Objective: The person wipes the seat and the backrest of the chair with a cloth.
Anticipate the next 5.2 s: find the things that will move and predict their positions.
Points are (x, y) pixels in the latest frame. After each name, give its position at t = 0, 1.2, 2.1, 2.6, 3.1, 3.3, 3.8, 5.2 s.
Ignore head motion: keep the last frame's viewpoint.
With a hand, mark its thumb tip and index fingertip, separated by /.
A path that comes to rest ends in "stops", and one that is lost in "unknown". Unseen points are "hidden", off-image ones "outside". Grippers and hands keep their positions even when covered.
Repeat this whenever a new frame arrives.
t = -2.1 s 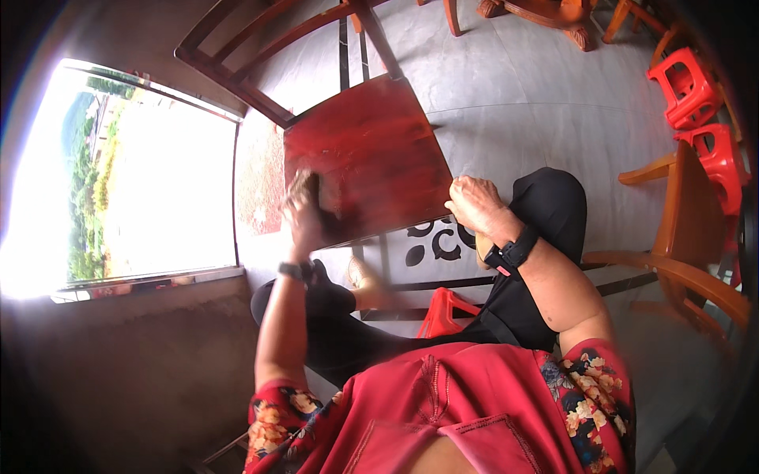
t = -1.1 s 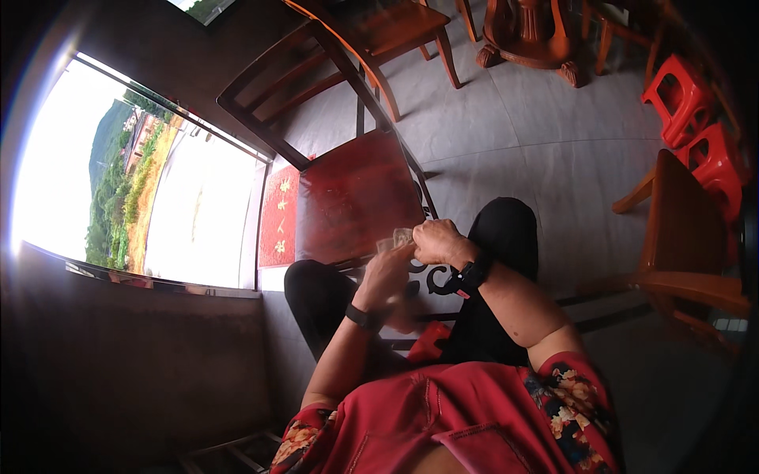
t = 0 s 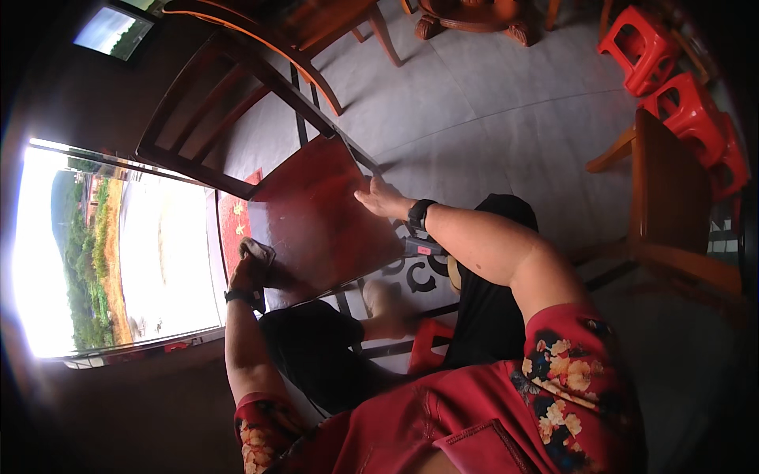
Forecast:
brown cloth: (257, 252) (245, 238) (326, 154) (405, 226) (424, 256) (411, 257) (411, 224) (518, 213)
left hand: (259, 258)/(259, 249) (243, 241)/(247, 238) (317, 180)/(325, 169) (367, 213)/(367, 192) (414, 268)/(422, 243) (375, 251)/(370, 223) (399, 226)/(419, 216) (530, 223)/(552, 199)
right hand: (358, 201)/(363, 192) (334, 191)/(337, 188) (329, 198)/(345, 178) (420, 249)/(416, 231) (421, 236)/(392, 237) (424, 245)/(397, 235) (401, 258)/(400, 244) (667, 252)/(661, 230)

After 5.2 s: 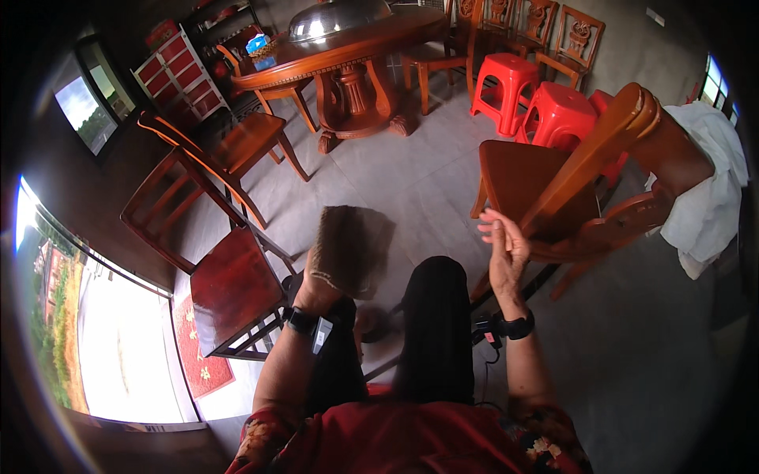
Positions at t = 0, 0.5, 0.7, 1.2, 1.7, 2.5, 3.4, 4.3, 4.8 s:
brown cloth: (351, 249) (403, 239) (410, 246) (438, 252) (550, 160) (531, 196) (530, 221) (474, 268) (472, 256)
white cloth: (704, 190) (704, 190) (704, 190) (704, 190) (704, 190) (704, 190) (704, 190) (712, 170) (496, 308)
left hand: (365, 254)/(374, 231) (401, 227)/(414, 222) (410, 229)/(424, 226) (425, 222)/(450, 231) (552, 154)/(568, 157) (530, 207)/(539, 206) (536, 237)/(533, 204) (482, 261)/(478, 254) (475, 246)/(476, 243)
right hand: (495, 221)/(485, 210) (559, 210)/(592, 195) (562, 203)/(578, 188) (575, 217)/(589, 202) (586, 195)/(580, 185) (559, 214)/(554, 211) (540, 232)/(542, 226) (727, 194)/(731, 185) (517, 310)/(517, 306)

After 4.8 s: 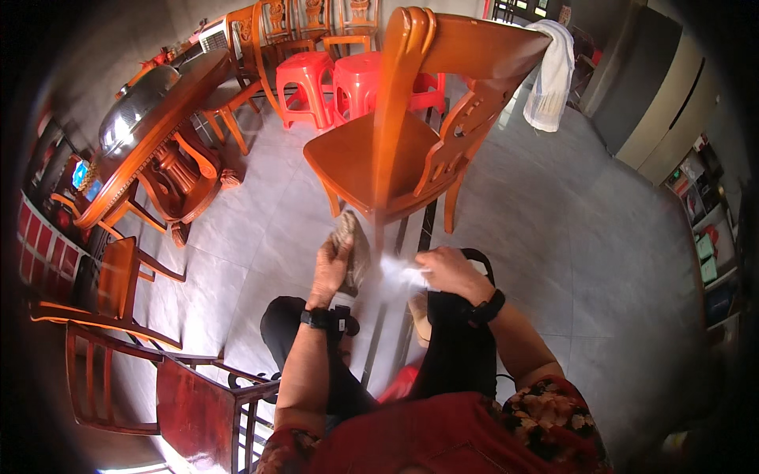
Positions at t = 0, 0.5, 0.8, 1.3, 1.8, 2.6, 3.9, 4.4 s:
brown cloth: (351, 249) (397, 259) (375, 258) (338, 273) (480, 18) (476, 60) hidden hidden
white cloth: (403, 275) (397, 318) (410, 297) (428, 308) (514, 189) (416, 262) (226, 378) (203, 428)
left hand: (348, 239)/(348, 236) (381, 268)/(384, 243) (346, 249)/(343, 240) (292, 241)/(305, 205) outside (425, 301)/(389, 241) (242, 391)/(220, 383) (214, 417)/(205, 418)
right hand: (423, 264)/(420, 261) (396, 284)/(384, 237) (400, 264)/(396, 267) (412, 277)/(422, 277) (548, 9)/(531, 23) (433, 198)/(413, 199) (298, 289)/(290, 291) (197, 314)/(192, 314)

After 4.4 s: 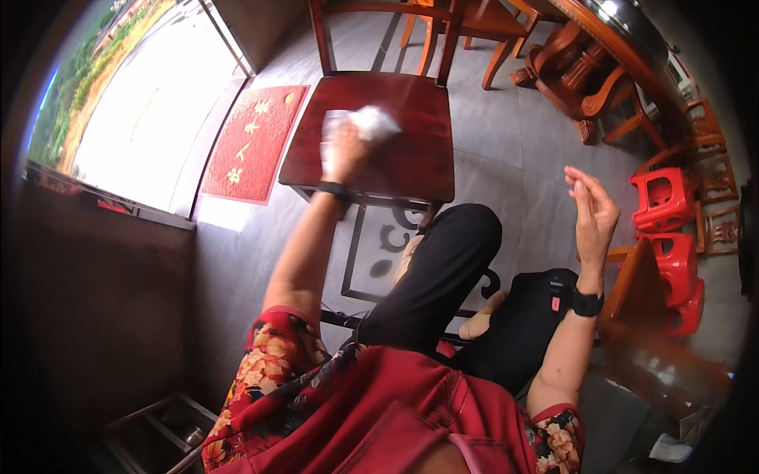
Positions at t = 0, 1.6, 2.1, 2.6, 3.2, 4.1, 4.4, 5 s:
white cloth: (359, 128) (400, 104) (362, 101) (328, 79) (443, 113) (444, 167) (436, 176) (322, 140)
left hand: (383, 146)/(376, 132) (392, 111)/(390, 104) (364, 113)/(369, 103) (356, 82)/(348, 79) (452, 118)/(457, 114) (451, 190)/(460, 174) (446, 197)/(451, 175) (317, 153)/(323, 139)
right hand: (586, 192)/(579, 179) (577, 141)/(578, 142) (561, 151)/(563, 151) (562, 154)/(566, 154) (553, 151)/(556, 150) (554, 147)/(556, 146) (549, 145)/(550, 143) (559, 153)/(559, 151)

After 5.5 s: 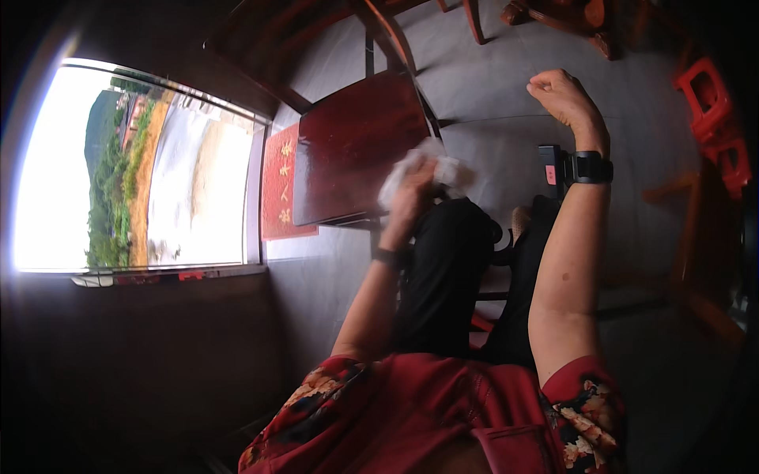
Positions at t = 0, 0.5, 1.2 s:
white cloth: (425, 172) (316, 180) (376, 162)
left hand: (433, 187)/(437, 164) (315, 191)/(309, 180) (382, 173)/(379, 152)

